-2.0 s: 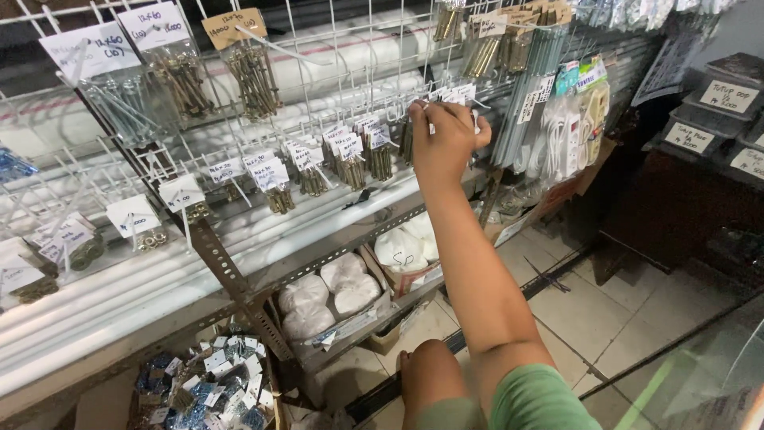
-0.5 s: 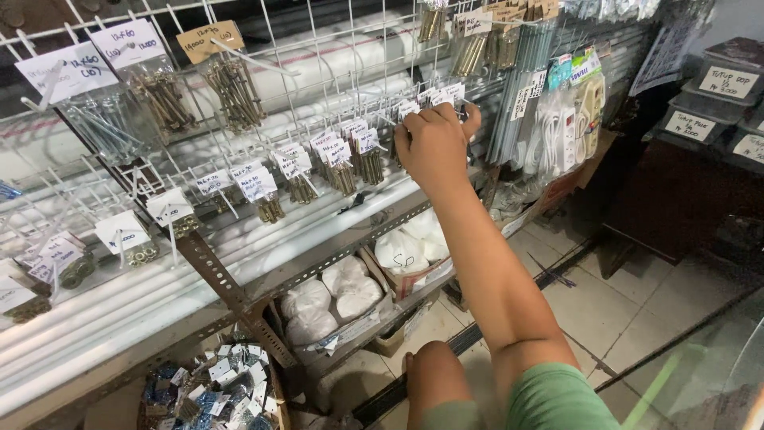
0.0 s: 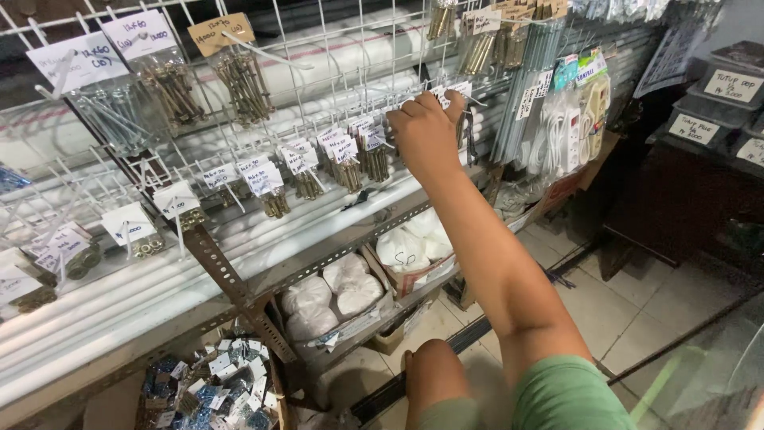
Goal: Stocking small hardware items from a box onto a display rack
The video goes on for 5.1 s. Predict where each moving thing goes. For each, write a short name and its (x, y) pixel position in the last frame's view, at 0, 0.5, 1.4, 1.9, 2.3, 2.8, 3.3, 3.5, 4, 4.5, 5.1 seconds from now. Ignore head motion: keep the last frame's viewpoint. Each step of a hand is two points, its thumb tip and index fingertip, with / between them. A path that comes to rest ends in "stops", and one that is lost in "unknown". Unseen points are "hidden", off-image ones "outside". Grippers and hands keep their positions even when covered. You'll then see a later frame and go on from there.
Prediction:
packet of brass bolts with white label: hidden (427, 236) outside (386, 268) (417, 143) (406, 137) (403, 142) (400, 145) (417, 143) stops
packet of brass bolts with white label: hidden hidden outside (361, 276) (397, 159) (389, 163) (383, 177) (374, 199) (358, 234) (379, 274) (429, 202)
right hand: (399, 124)/(394, 122) (410, 221)/(412, 219) (334, 411)/(333, 410) (400, 255)/(397, 254) (429, 134)/(425, 133) (412, 129)/(412, 134) (404, 143)/(407, 139) (399, 143)/(398, 138) (389, 154)/(375, 129) (400, 266)/(394, 259) (441, 185)/(436, 187)

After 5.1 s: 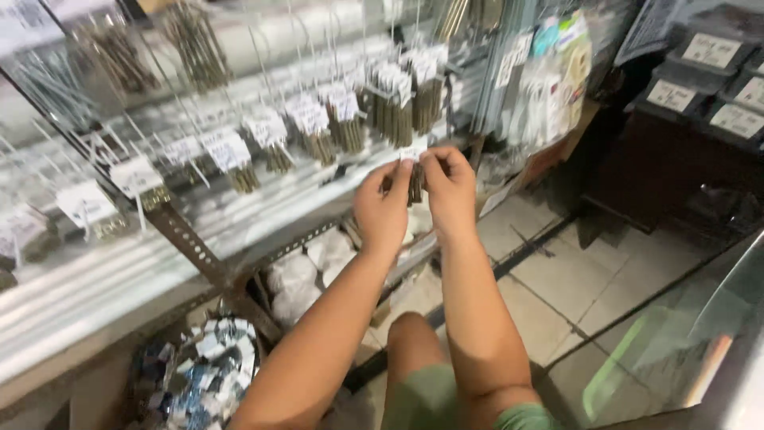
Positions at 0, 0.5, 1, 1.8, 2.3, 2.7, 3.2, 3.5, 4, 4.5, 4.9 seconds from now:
packet of brass bolts with white label: (414, 174) (397, 105) (382, 108) (402, 119) hidden hidden hidden hidden hidden hidden hidden
left hand: (404, 158)/(407, 164) (389, 103)/(395, 110) (375, 127)/(375, 126) (368, 252)/(352, 225) (187, 416)/(180, 415) outside outside outside outside outside outside
right hand: (426, 157)/(420, 159) (400, 97)/(400, 101) (389, 108)/(386, 101) (380, 181)/(379, 156) (313, 361)/(308, 355) (260, 390)/(257, 385) (261, 405)/(256, 401) (247, 409)/(227, 412) (218, 410)/(211, 408) (208, 382)/(198, 371) (204, 410)/(190, 409)

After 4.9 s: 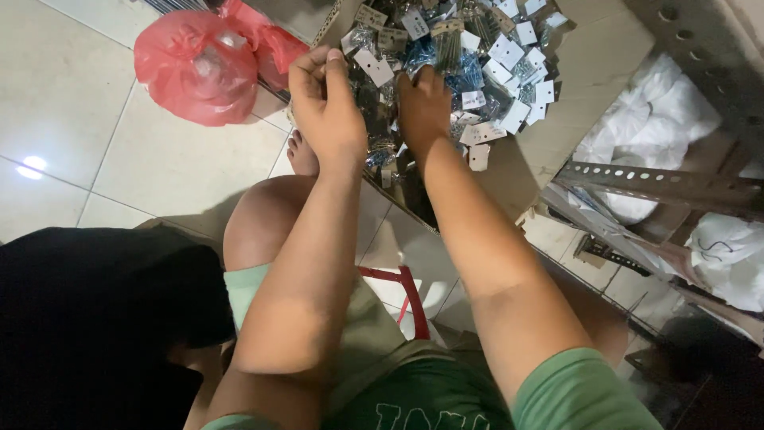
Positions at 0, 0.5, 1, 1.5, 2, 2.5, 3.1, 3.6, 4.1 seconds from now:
packet of long screws with white label: hidden hidden hidden hidden hidden hidden hidden (373, 144) (426, 133)
left hand: (331, 58)/(328, 54) (276, 53)/(277, 52) (275, 51)/(280, 55) (232, 56)/(243, 61) (249, 56)/(257, 57) (247, 53)/(255, 57) (251, 54)/(260, 61) (256, 53)/(262, 56) (348, 49)/(342, 47)
right hand: (412, 103)/(406, 82) (396, 128)/(384, 104) (376, 117)/(383, 126) (395, 150)/(379, 139) (381, 140)/(377, 110) (357, 134)/(352, 120) (336, 109)/(331, 104) (404, 143)/(369, 141) (427, 136)/(429, 124)

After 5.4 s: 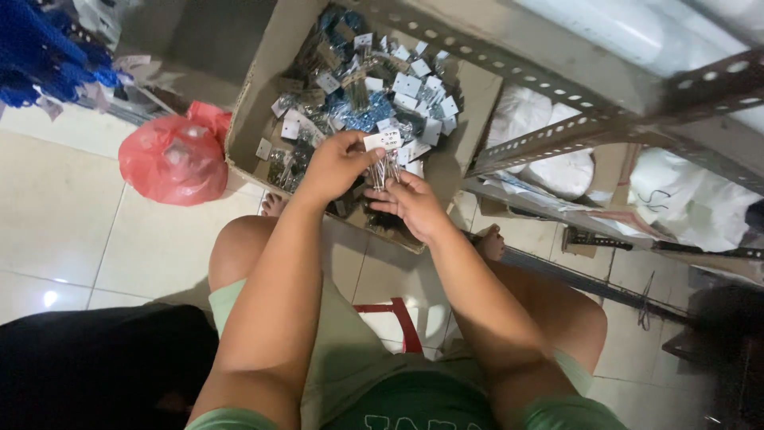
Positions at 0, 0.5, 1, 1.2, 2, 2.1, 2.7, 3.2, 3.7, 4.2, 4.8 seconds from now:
packet of long screws with white label: (382, 159) (411, 209) (457, 255) (458, 255) hidden hidden hidden outside outside outside outside
left hand: (385, 151)/(377, 144) (413, 217)/(402, 207) (454, 250)/(453, 250) (447, 247)/(446, 245) unknown
right hand: (387, 181)/(379, 173) (421, 214)/(428, 203) (468, 251)/(464, 257) (471, 263)/(469, 265) unknown

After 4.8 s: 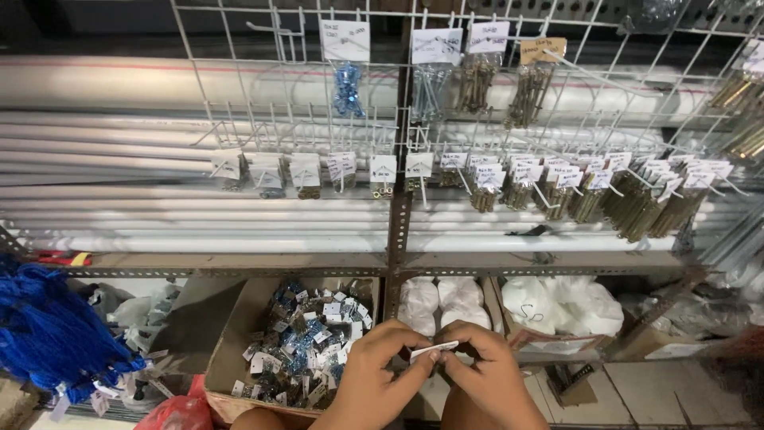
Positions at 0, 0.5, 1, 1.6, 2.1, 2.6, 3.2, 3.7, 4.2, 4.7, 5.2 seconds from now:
packet of long screws with white label: (433, 354) (442, 356) (481, 355) (498, 356) (518, 362) (536, 368) (533, 368) (529, 368) stops
white wire display hook: outside outside outside outside outside (566, 36) (566, 51) (566, 42) (556, 51) (572, 56) (574, 48)
left hand: (433, 352)/(433, 347) (380, 290)/(372, 269) outside outside outside (563, 17)/(543, 14) (550, 43)/(539, 34) (553, 23)/(539, 22) (526, 32)/(524, 36) (537, 54)/(531, 49) (542, 35)/(534, 31)
right hand: (438, 350)/(443, 351) (451, 341)/(449, 341) (495, 345)/(495, 342) (513, 346)/(510, 346) (531, 350)/(531, 354) (551, 359)/(546, 359) (545, 357)/(543, 361) (544, 357)/(539, 359) stops

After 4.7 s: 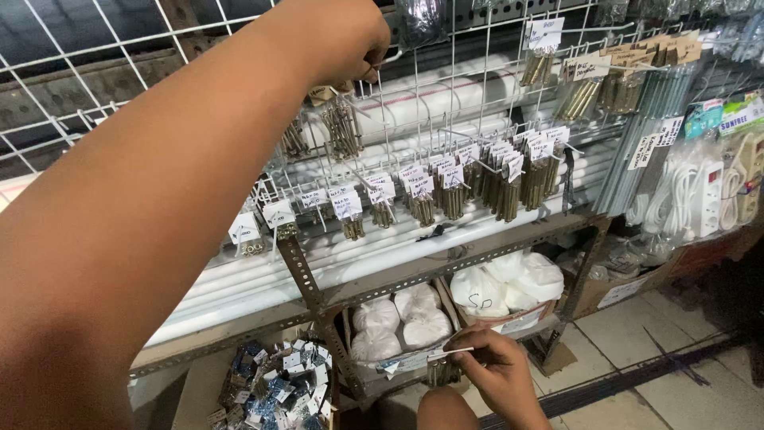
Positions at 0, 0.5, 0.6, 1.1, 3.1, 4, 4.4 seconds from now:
packet of long screws with white label: (446, 364) (446, 361) (449, 362) (446, 364) (505, 159) (433, 103) (429, 106)
white wire display hook: (372, 72) (370, 65) (371, 55) (369, 69) (360, 72) stops
left hand: (363, 72)/(353, 70) (361, 54)/(351, 53) (366, 46)/(350, 44) (358, 63)/(349, 56) (326, 65)/(317, 40) (299, 67)/(306, 73) (415, 36)/(391, 46)
right hand: (456, 350)/(454, 352) (456, 347)/(453, 351) (457, 347)/(454, 352) (456, 349)/(453, 352) (518, 120)/(523, 124) (445, 63)/(443, 75) (447, 71)/(441, 71)

